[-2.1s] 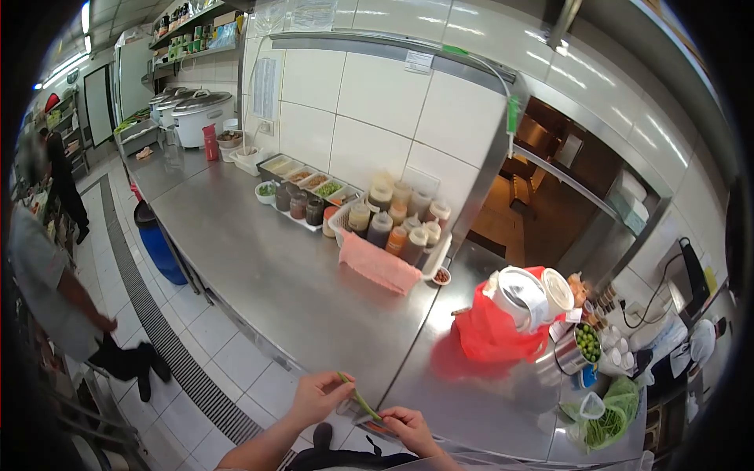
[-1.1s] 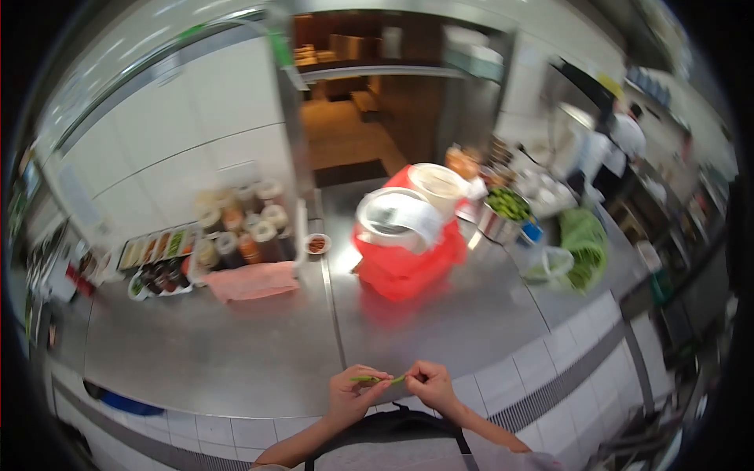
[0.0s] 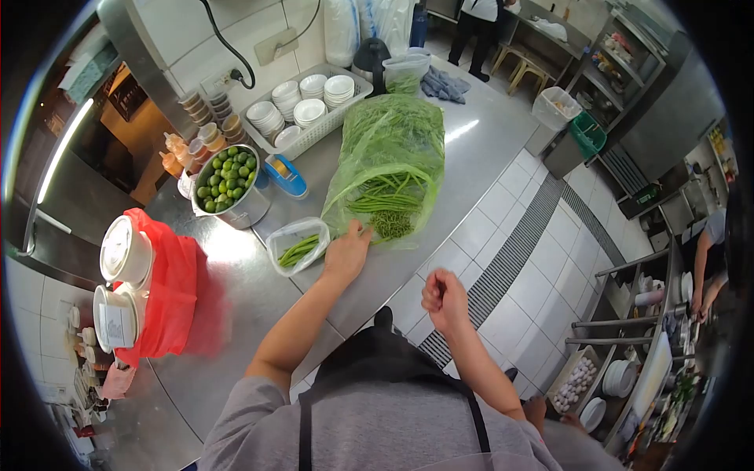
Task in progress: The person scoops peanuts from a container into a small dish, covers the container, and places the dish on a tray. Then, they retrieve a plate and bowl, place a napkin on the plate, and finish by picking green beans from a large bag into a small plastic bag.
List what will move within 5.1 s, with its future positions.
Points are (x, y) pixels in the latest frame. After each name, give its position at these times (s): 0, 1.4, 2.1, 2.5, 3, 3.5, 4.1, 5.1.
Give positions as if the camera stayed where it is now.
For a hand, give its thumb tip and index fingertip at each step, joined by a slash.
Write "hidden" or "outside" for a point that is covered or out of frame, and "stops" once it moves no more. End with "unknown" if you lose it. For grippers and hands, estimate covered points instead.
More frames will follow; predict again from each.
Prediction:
bunch of green beans: hidden (376, 198) (344, 212) (345, 231) (348, 219) (372, 219) (370, 203) (352, 214)
left hand: (362, 245)/(366, 232) (384, 195)/(382, 186) (358, 191)/(355, 184) (355, 216)/(359, 217) (366, 207)/(363, 202) (376, 214)/(378, 198) (373, 205)/(371, 194) (375, 195)/(371, 190)
right hand: (438, 272)/(436, 285) (393, 189)/(392, 187) (392, 196)/(389, 197) (374, 218)/(374, 214) (382, 199)/(383, 191) (409, 194)/(406, 190) (398, 190)/(402, 187) (412, 178)/(410, 178)

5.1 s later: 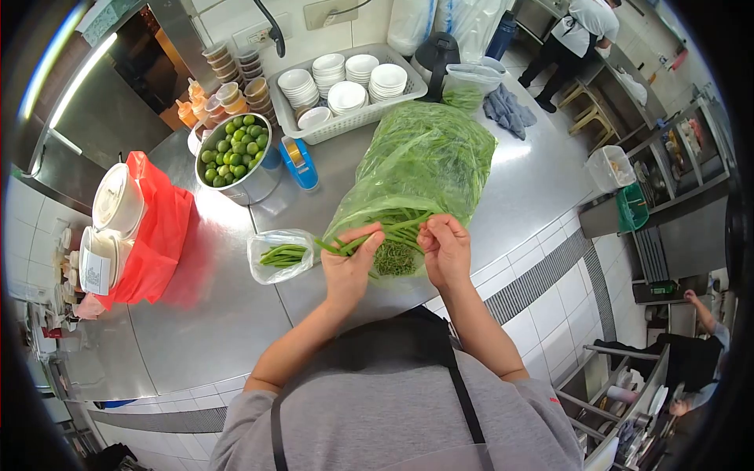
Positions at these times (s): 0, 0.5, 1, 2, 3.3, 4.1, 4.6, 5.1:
bunch of green beans: (344, 247) (270, 247) (313, 252) (317, 220) (334, 232) (373, 241) (331, 223) (311, 241)
left hand: (376, 235)/(376, 226) (265, 226)/(273, 211) (343, 247)/(345, 234) (339, 205)/(347, 201) (354, 228)/(357, 218) (379, 246)/(385, 228) (357, 211)/(356, 209) (310, 217)/(317, 213)
right hand: (430, 222)/(427, 222) (395, 225)/(400, 226) (364, 235)/(370, 230) (400, 235)/(401, 232) (374, 227)/(377, 219) (407, 238)/(404, 244) (391, 240)/(392, 235) (359, 223)/(361, 216)

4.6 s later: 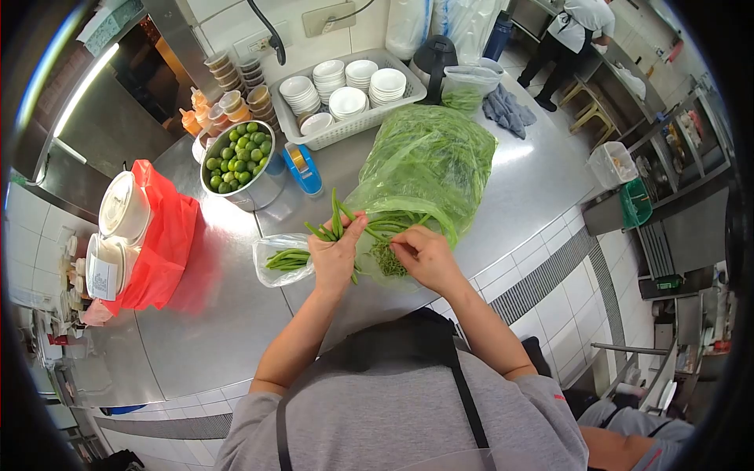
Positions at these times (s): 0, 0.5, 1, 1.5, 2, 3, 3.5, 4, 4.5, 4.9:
bunch of green beans: (335, 230) (315, 248) (379, 245) (358, 240) (331, 244) (387, 245) (337, 227) (318, 237) (328, 253) (259, 253)
left hand: (360, 218)/(360, 216) (314, 224)/(321, 221) (387, 248)/(390, 226) (383, 236)/(384, 237) (350, 226)/(356, 223) (384, 248)/(390, 232) (360, 215)/(360, 213) (339, 217)/(339, 212) (355, 236)/(355, 231) (242, 229)/(251, 222)
right hand: (394, 246)/(396, 241) (362, 230)/(364, 223) (414, 236)/(415, 229) (398, 237)/(400, 233) (424, 224)/(418, 225) (415, 240)/(416, 239) (409, 241)/(411, 235) (393, 254)/(396, 251) (395, 249)/(398, 249) (401, 250)/(406, 246)

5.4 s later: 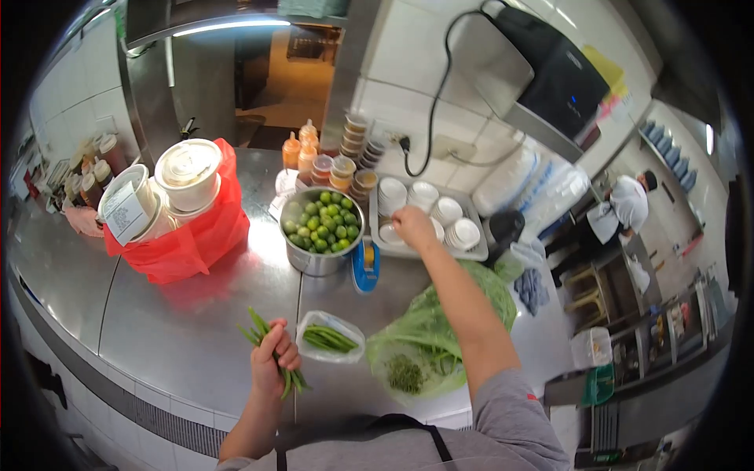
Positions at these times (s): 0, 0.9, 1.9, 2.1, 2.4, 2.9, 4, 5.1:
bunch of green beans: (273, 351) (265, 326) (278, 166) (280, 181) (271, 179) (263, 200) (322, 323) (307, 340)
left hand: (274, 328)/(279, 321) (267, 307)/(273, 304) (290, 169)/(283, 167) (287, 188)/(284, 183) (285, 184)/(280, 176) (278, 204)/(272, 197) (336, 300)/(342, 304) (312, 341)/(315, 323)
right hand: (395, 221)/(395, 218) (388, 226)/(388, 221) (381, 183)/(385, 184) (405, 209)/(406, 208) (411, 231)/(413, 231) (408, 250)/(410, 248) (376, 313)/(352, 296) (308, 341)/(305, 329)

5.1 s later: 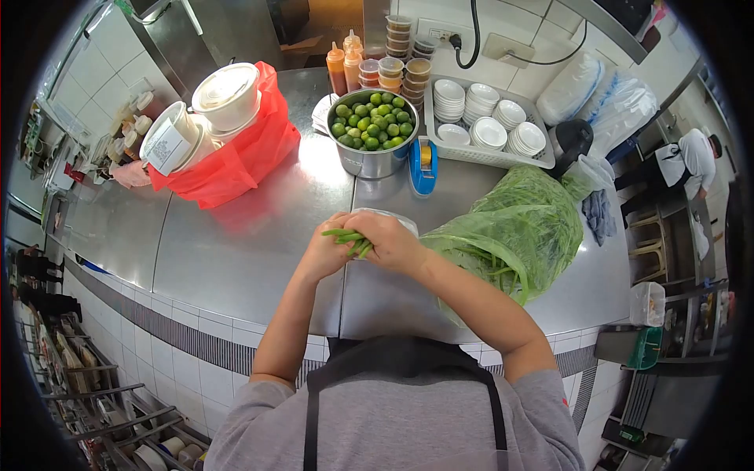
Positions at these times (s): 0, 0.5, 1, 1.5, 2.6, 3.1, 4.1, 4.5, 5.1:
bunch of green beans: (351, 240) (360, 239) (367, 222) (382, 229) stops
bunch of green beans: hidden hidden hidden hidden hidden (466, 258) (453, 256) (485, 274) (481, 282)
left hand: (359, 243)/(363, 224) (351, 242)/(358, 213) (353, 232)/(359, 209) (363, 226)/(368, 202) (466, 282)/(476, 268) (470, 253)/(472, 253) (470, 265)/(472, 255) (477, 279)/(489, 269) (468, 287)/(486, 277)
right hand: (351, 240)/(347, 226) (373, 242)/(367, 239) (391, 236)/(394, 237) (488, 277)/(487, 277) (503, 297)/(505, 292) (477, 288)/(477, 280) (486, 274)/(491, 270) (509, 285)/(515, 275) (503, 295)/(507, 290)

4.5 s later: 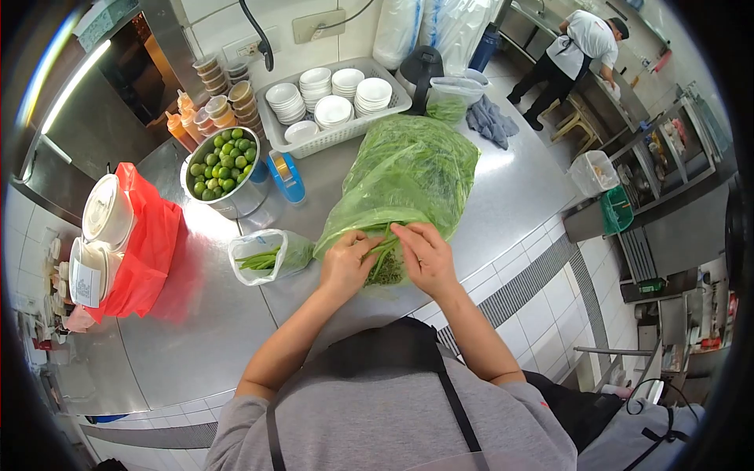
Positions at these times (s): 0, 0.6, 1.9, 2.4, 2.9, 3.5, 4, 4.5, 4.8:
bunch of green beans: (375, 246) (373, 256) (286, 246) (374, 235) (379, 250) (328, 231) (349, 252) (375, 253) (372, 252)
left hand: (375, 253)/(380, 238) (365, 266)/(375, 248) (298, 237)/(304, 224) (379, 242)/(376, 231) (379, 254)/(375, 247) (348, 222)/(351, 221) (365, 239)/(372, 246) (369, 261)/(368, 248) (365, 259)/(366, 246)
right hand: (402, 244)/(400, 232) (402, 255)/(403, 248) (402, 249)/(402, 247) (402, 245)/(395, 238) (398, 247)/(397, 243) (388, 251)/(382, 248) (400, 245)/(396, 239) (399, 248)/(402, 241) (401, 252)/(400, 247)

